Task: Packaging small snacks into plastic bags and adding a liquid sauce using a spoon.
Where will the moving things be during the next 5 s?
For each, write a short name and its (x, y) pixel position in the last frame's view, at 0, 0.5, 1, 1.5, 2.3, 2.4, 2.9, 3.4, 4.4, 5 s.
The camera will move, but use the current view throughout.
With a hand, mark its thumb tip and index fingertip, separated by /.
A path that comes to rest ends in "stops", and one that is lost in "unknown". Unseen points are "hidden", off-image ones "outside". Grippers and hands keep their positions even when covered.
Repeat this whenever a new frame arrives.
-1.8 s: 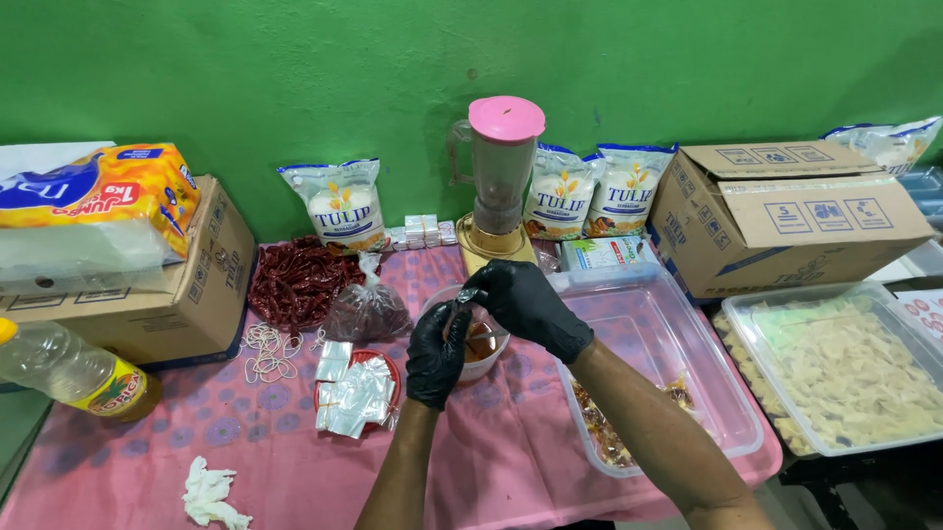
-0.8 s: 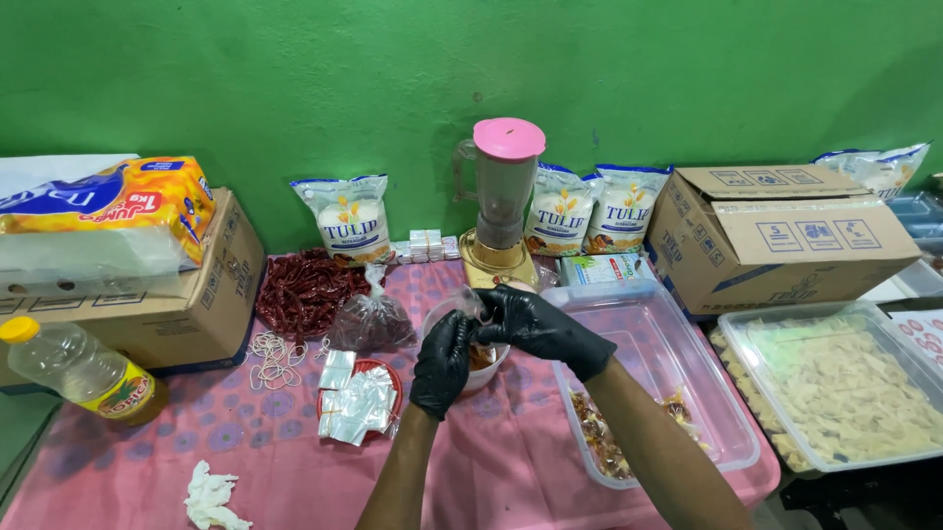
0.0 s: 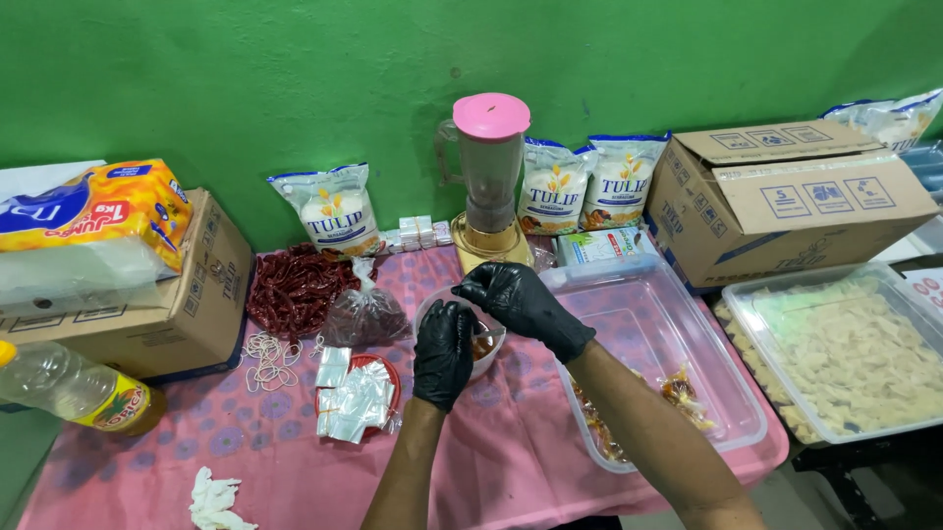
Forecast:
small clear plastic bag of sauce: (458, 305) (460, 313) (461, 318) (461, 310) (459, 315) (460, 316) (453, 309) (463, 315) (469, 320) (472, 319)
left hand: (467, 315)/(471, 326) (481, 304)/(467, 295) (465, 312)/(463, 301) (469, 315)/(471, 317) (463, 320)/(473, 313) (462, 324)/(470, 319) (456, 311)/(459, 320) (464, 317)/(469, 321) (468, 327)/(462, 319) (469, 323)/(471, 317)
right hand: (457, 281)/(464, 290) (445, 288)/(448, 278) (456, 308)/(440, 296) (469, 297)/(458, 294) (465, 312)/(462, 313) (461, 308)/(459, 310) (454, 300)/(452, 293) (467, 302)/(459, 306) (475, 311)/(464, 313) (485, 308)/(479, 311)

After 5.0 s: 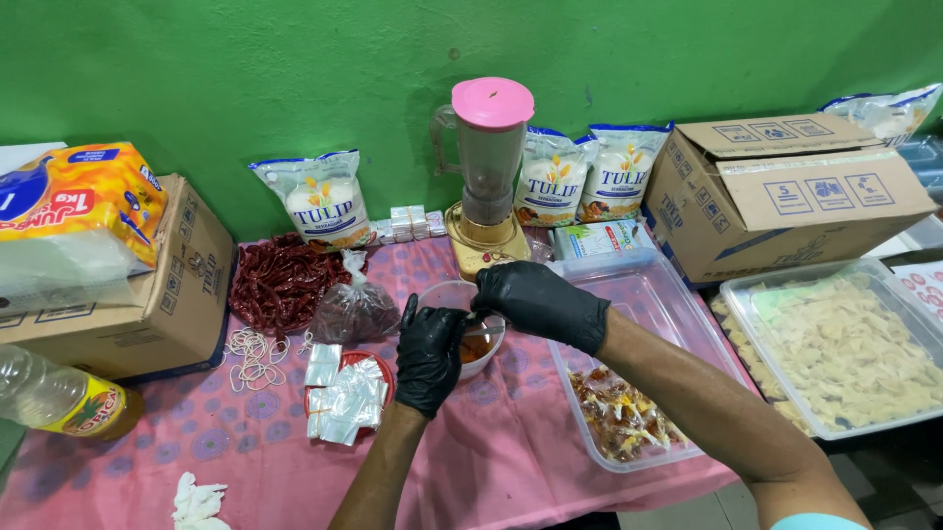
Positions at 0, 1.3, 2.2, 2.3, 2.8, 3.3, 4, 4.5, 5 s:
small clear plastic bag of sauce: (470, 318) (467, 290) (444, 311) (446, 310) (448, 315) (455, 321) (456, 338) (457, 336) (463, 342)
left hand: (466, 322)/(468, 315) (463, 280)/(456, 278) (444, 303)/(429, 303) (442, 305)/(431, 305) (446, 312)/(438, 307) (451, 330)/(444, 322) (452, 327)/(447, 323) (451, 319)/(449, 318) (463, 331)/(460, 325)
right hand: (484, 307)/(477, 310) (439, 306)/(437, 301) (441, 325)/(440, 321) (442, 322)/(444, 323) (446, 317)/(452, 319) (452, 318)/(448, 325) (448, 324)/(445, 316) (449, 341)/(455, 322) (468, 323)/(470, 328)

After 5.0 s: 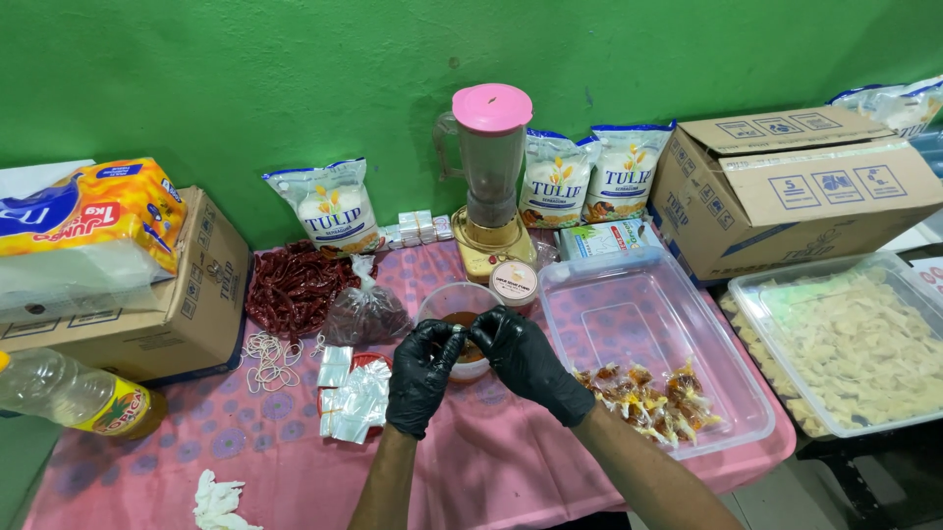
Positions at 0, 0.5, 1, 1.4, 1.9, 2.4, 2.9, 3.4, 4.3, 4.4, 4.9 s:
right hand: (471, 323)/(473, 328) (471, 329)/(468, 330) (467, 333)/(469, 333) (467, 331)/(475, 330) (456, 329)/(459, 312) (466, 325)/(475, 325) (466, 319)/(474, 324) (466, 315)/(474, 320) (476, 302)/(479, 301) (475, 302)/(476, 301) (464, 315)/(470, 313)

